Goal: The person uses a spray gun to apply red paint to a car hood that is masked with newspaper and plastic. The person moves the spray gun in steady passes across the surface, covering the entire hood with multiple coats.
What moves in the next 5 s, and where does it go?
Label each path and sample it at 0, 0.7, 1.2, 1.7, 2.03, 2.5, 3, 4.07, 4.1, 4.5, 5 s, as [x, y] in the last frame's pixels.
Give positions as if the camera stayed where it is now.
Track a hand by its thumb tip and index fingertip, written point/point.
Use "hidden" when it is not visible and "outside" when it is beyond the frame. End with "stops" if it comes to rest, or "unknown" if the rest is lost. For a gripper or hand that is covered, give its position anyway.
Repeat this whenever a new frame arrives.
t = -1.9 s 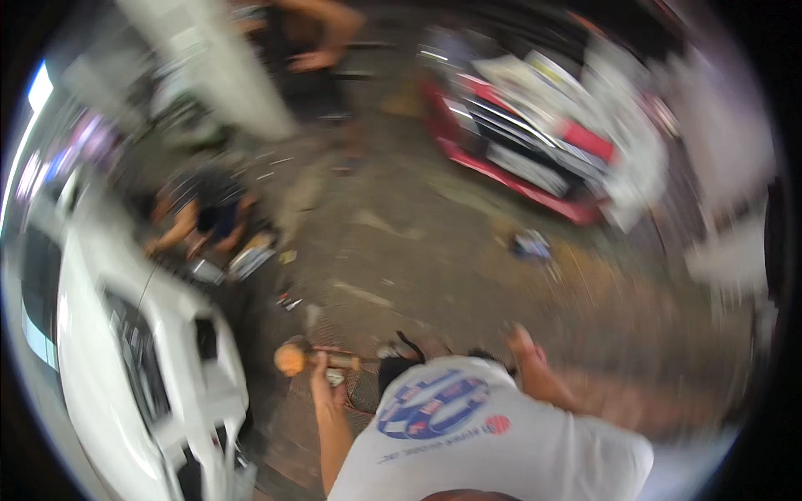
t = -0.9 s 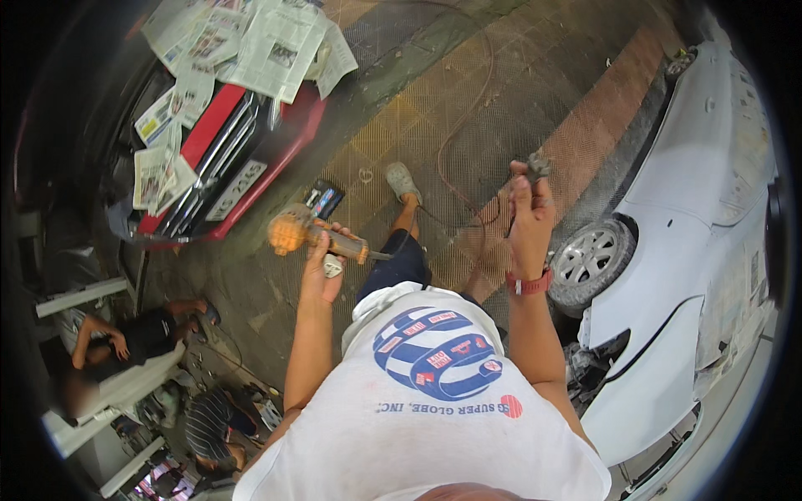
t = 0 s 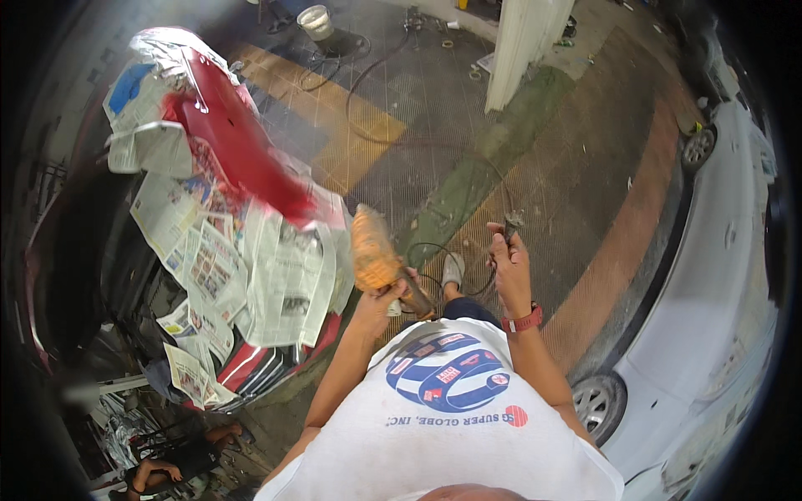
orange heat gun: [375, 257] [340, 82] [332, 19] [329, 20] [332, 35] [330, 48] [346, 69] stops
black power cord with plug: [464, 286] [439, 43] outside outside outside [367, 33] [355, 67] [381, 48] [380, 48] [375, 49] [351, 58]
white plug adapter: [393, 308] [365, 96] [351, 22] [349, 13] [349, 24] [344, 44] [356, 57] [356, 64] [356, 64] [358, 65] [352, 62]
beige extension cord socket: hidden hidden hidden hidden hidden [366, 52] [366, 52] [357, 60] [356, 59] [349, 56] [339, 53]
left hand: [405, 284]/[401, 263] [358, 80]/[359, 80] [346, 14]/[345, 18] [337, 12]/[336, 19] [338, 26]/[339, 34] [337, 48]/[337, 56] [351, 62]/[353, 67] [349, 68]/[351, 74] stops
right hand: [499, 236]/[490, 228] [438, 16]/[435, 19] outside outside outside [368, 34]/[370, 35] [356, 66]/[354, 68] [357, 56]/[360, 53] [358, 56]/[359, 55] [354, 57]/[356, 57] [352, 57]/[350, 60]

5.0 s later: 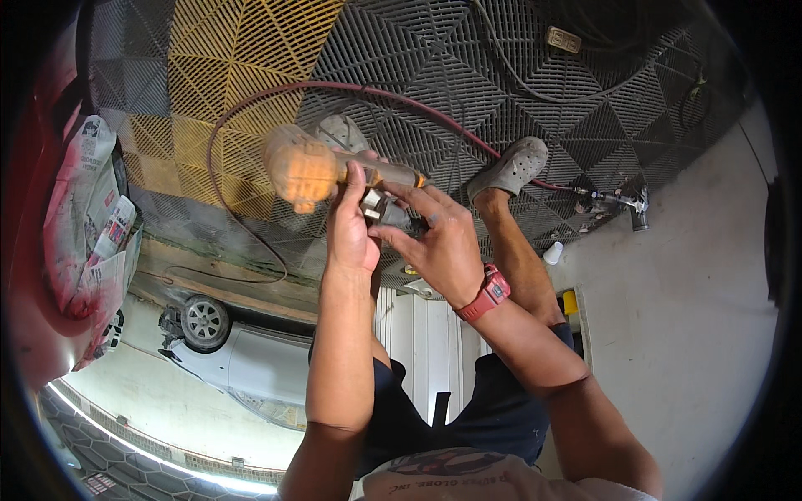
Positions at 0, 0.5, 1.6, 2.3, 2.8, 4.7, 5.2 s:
orange heat gun: [308, 169] [293, 162] [299, 154] [302, 151] [324, 149] hidden hidden
black power cord with plug: [393, 218] [471, 206] [552, 135] [560, 151] [550, 147] hidden hidden
white plug adapter: [372, 204] [517, 126] [551, 37] [558, 38] [584, 59] hidden hidden
beige extension cord socket: [564, 40] [564, 40] [557, 38] [560, 39] [591, 62] hidden hidden
left hand: [349, 166]/[348, 148] [351, 172]/[343, 158] [359, 180]/[346, 167] [357, 177]/[345, 166] [371, 189]/[340, 169] unknown
right hand: [384, 232]/[395, 193] [528, 134]/[529, 119] [566, 32]/[579, 44] [572, 46]/[582, 48] [590, 68]/[601, 68] unknown

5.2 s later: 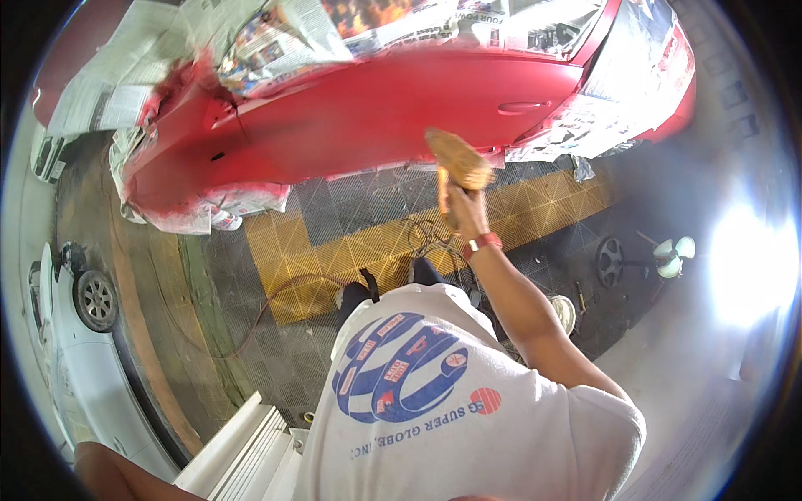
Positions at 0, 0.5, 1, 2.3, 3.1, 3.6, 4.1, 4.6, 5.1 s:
orange heat gun: [460, 163] [604, 138] [426, 119] [564, 123] [456, 167] [298, 190] [418, 189] [537, 166] [440, 187]
black power cord with plug: [432, 244] [510, 179] [410, 221] [446, 227] [382, 251] [294, 315] [351, 291] [456, 234] [399, 273]
left hand: [412, 162]/[403, 118] [457, 119]/[442, 96] outside/[88, 447] [376, 290]/[368, 283] [345, 309]/[347, 307] [312, 364]/[311, 360] [337, 339]/[338, 337] [426, 294]/[423, 288] [398, 325]/[397, 326]
right hand: [450, 183]/[453, 172] [581, 140]/[582, 141] [415, 146]/[420, 137] [547, 135]/[550, 137] [444, 189]/[452, 177] [299, 214]/[306, 194] [411, 206]/[418, 193] [522, 176]/[525, 177] [432, 197]/[439, 192]

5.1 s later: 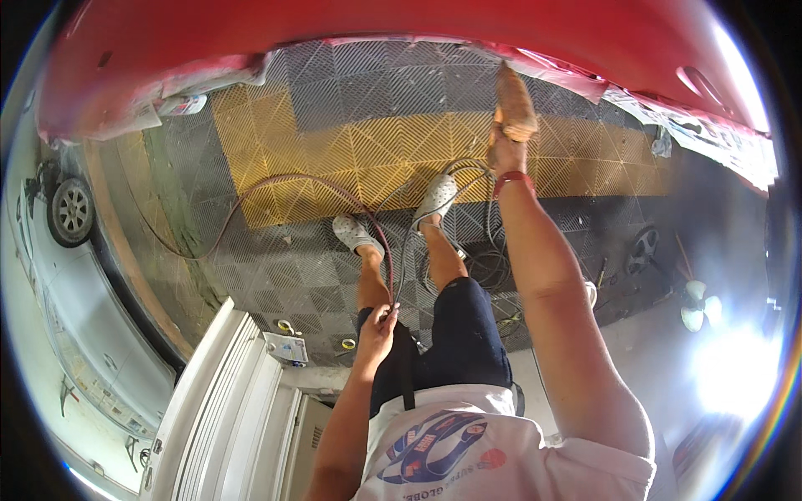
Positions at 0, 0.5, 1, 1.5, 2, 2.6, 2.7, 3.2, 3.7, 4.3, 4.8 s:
orange heat gun: [514, 106] [313, 101] [465, 91] [625, 142] [539, 105] [283, 102] [272, 108] [565, 119] [695, 202] [392, 82] [122, 134]
black power cord with plug: [414, 225] [320, 262] [385, 219] [513, 212] [417, 213] [268, 265] [269, 266] [415, 236] [535, 245] [285, 244] [213, 245]
left hand: [396, 312]/[395, 308] [349, 331]/[351, 324] [373, 317]/[368, 306] [445, 308]/[446, 281] [384, 305]/[382, 301] [290, 331]/[296, 331] [292, 332]/[298, 331] [347, 306]/[344, 295] [426, 298]/[426, 279] [270, 309]/[277, 302] [226, 318]/[232, 313]
right hand: [496, 119]/[508, 111] [302, 125]/[316, 105] [447, 109]/[464, 96] [604, 145]/[607, 146] [517, 118]/[528, 112] [275, 130]/[290, 107] [266, 140]/[276, 115] [541, 132]/[544, 132] [682, 187]/[675, 195] [367, 135]/[379, 109] [140, 187]/[149, 158]

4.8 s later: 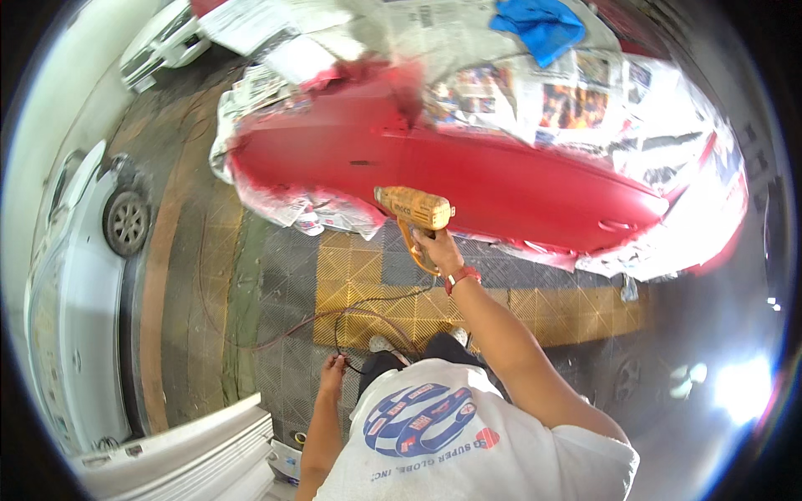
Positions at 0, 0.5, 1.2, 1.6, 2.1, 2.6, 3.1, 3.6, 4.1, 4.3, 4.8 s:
orange heat gun: [416, 209] [600, 239] [664, 228] [552, 191] [319, 150] [384, 95] [335, 85] [248, 122] [238, 142] [268, 141] [391, 192]
black power cord with plug: [363, 302] [499, 294] [551, 277] [439, 273] [308, 281] [336, 248] [318, 226] [276, 229] [263, 243] [281, 248] [298, 237]
left hand: [342, 356]/[345, 356] [432, 326]/[433, 327] [486, 320]/[482, 320] [380, 326]/[385, 327] [281, 347]/[287, 348] [294, 314]/[300, 316] [294, 278]/[298, 284] [264, 270]/[268, 276] [244, 275]/[246, 283] [250, 269]/[254, 275] [257, 259]/[264, 263]
right hand: [414, 233]/[416, 226] [587, 254]/[592, 249] [652, 234]/[654, 237] [536, 212]/[538, 212] [312, 175]/[320, 172] [369, 121]/[378, 115] [327, 109]/[333, 107] [243, 143]/[248, 142] [232, 159]/[237, 161] [260, 158]/[267, 160] [369, 195]/[371, 198]

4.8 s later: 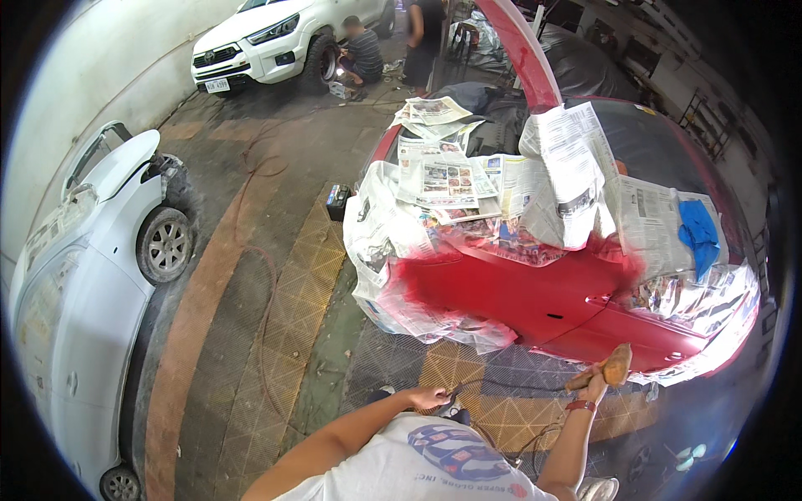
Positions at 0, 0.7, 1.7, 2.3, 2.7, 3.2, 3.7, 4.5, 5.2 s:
orange heat gun: [614, 367] [434, 320] [576, 372] [496, 349] [431, 332] [524, 362] [556, 380] [439, 323] [595, 369]
black power cord with plug: [501, 385] [391, 393] [487, 390] [431, 393] [387, 384] [457, 391] [478, 389] [394, 378] [500, 395]
left hand: [449, 401]/[442, 399] [379, 414]/[376, 416] [451, 405]/[446, 400] [403, 403]/[397, 403] [387, 405]/[377, 405] [429, 405]/[425, 401] [443, 405]/[438, 402] [379, 401]/[382, 406] [444, 404]/[439, 404]
right hand: [592, 364]/[592, 366] [429, 343]/[438, 329] [554, 382]/[557, 381] [482, 366]/[489, 359] [427, 351]/[432, 344] [513, 377]/[518, 371] [542, 383]/[541, 386] [435, 343]/[439, 333] [575, 374]/[578, 376]

